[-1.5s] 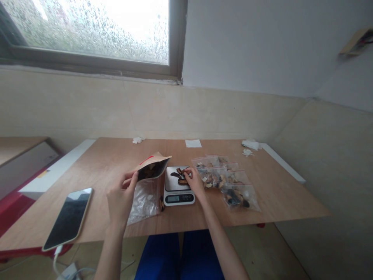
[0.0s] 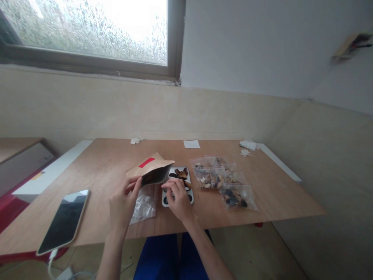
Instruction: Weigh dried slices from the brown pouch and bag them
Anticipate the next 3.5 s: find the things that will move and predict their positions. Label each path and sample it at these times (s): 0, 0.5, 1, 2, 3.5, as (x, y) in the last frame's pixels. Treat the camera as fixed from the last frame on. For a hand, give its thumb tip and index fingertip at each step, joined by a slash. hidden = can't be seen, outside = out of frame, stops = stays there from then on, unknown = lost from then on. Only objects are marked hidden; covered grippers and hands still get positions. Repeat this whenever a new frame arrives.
left hand: (142, 181)/(141, 180) (152, 193)/(152, 188) (151, 191)/(151, 189) (152, 185)/(152, 183) (141, 177)/(142, 177)

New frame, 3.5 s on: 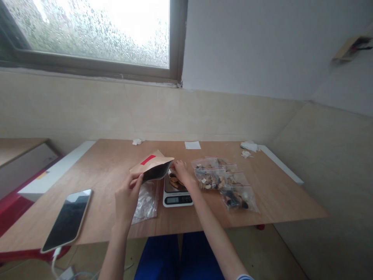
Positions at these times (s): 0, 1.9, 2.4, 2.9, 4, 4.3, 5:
left hand: (143, 177)/(143, 177) (143, 193)/(142, 188) (145, 194)/(144, 189) (145, 192)/(144, 188) (134, 187)/(131, 185) stops
right hand: (175, 167)/(172, 168) (139, 178)/(139, 176) (135, 180)/(136, 178) unknown

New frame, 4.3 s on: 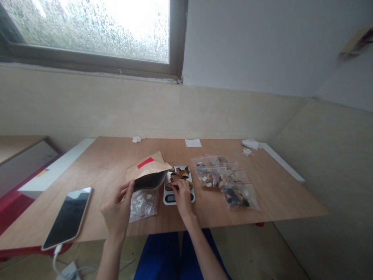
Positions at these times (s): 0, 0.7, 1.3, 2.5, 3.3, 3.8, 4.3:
brown paper pouch with red label: (148, 170) (148, 170) (148, 170) (148, 160) (143, 151) stops
small pale dried slice: hidden hidden hidden hidden hidden (194, 174) (200, 191)
left hand: (134, 184)/(131, 182) (134, 186)/(131, 183) (135, 185)/(132, 183) (129, 157)/(129, 156) (142, 189)/(141, 185) (156, 197)/(155, 191) (147, 195)/(147, 196)
right hand: (174, 187)/(170, 186) (188, 179)/(186, 175) (189, 184)/(186, 180) (199, 192)/(191, 190) (171, 166)/(168, 167) (196, 173)/(193, 171) (202, 190)/(198, 188)

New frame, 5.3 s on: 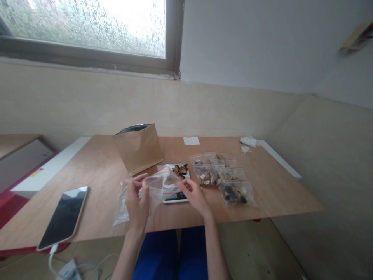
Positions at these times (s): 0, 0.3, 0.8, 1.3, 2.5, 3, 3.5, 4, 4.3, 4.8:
bunch of dried brown slices: (180, 171) (180, 171) (180, 171) (180, 171) (173, 173) (172, 176) (172, 178) (169, 167) (155, 178) (149, 181)
clear zip bag: (160, 185) (155, 176) (157, 174) (161, 176) (159, 178) (152, 180) (152, 179) (154, 179) (155, 182) (150, 182)
left hand: (145, 182)/(144, 189) (149, 173)/(146, 182) (152, 172)/(150, 179) (154, 174)/(154, 180) (153, 179)/(153, 183) (144, 180)/(145, 184) (145, 179)/(146, 183) (148, 179)/(148, 184) (151, 181)/(150, 186) (140, 181)/(141, 186)
right hand: (181, 181)/(179, 187) (191, 181)/(190, 177) (191, 180)/(191, 178) (177, 168)/(176, 164) (165, 169)/(166, 169) (167, 179)/(169, 168) (167, 182)/(166, 176) (164, 164)/(165, 163) (155, 170)/(158, 168) (171, 175)/(176, 166)

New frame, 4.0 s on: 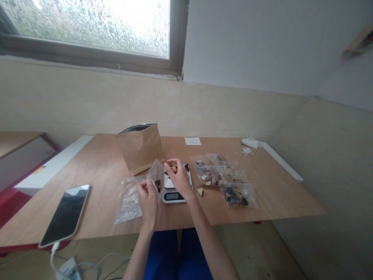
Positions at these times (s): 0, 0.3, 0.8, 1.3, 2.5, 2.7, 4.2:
bunch of dried brown slices: (173, 167) (158, 178) (152, 180) (156, 181) (160, 182) (162, 180) (169, 189)
clear zip bag: (156, 179) (157, 182) (152, 181) (155, 181) (158, 183) (160, 183) (170, 185)
left hand: (149, 179)/(149, 183) (152, 180)/(152, 185) (142, 181)/(142, 185) (146, 181)/(146, 186) (150, 183)/(150, 187) (150, 183)/(151, 187) (153, 180)/(151, 177)
right hand: (166, 164)/(167, 163) (157, 170)/(160, 167) (172, 176)/(177, 166) (174, 174)/(175, 172) (162, 169)/(163, 165) (163, 174)/(162, 171) (189, 177)/(180, 178)

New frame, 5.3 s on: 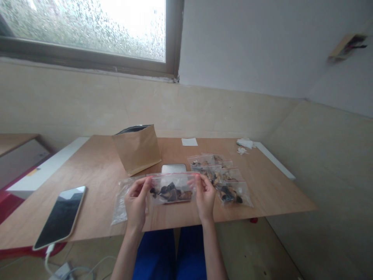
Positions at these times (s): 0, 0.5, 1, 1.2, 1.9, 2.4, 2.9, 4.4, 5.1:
left hand: (151, 180)/(152, 179) (152, 179)/(154, 179) (157, 179)/(159, 178) (156, 179)/(158, 181) (155, 181)/(157, 183) (158, 182)/(159, 183) (159, 182)/(159, 183) (166, 187)/(167, 186) (167, 188)/(167, 190)
right hand: (198, 176)/(192, 176) (199, 174)/(193, 177) (195, 176)/(190, 177) (193, 176)/(188, 177) (196, 176)/(189, 181) (188, 178)/(184, 181) (188, 179)/(184, 182) (183, 182)/(181, 186) (180, 188)/(181, 190)

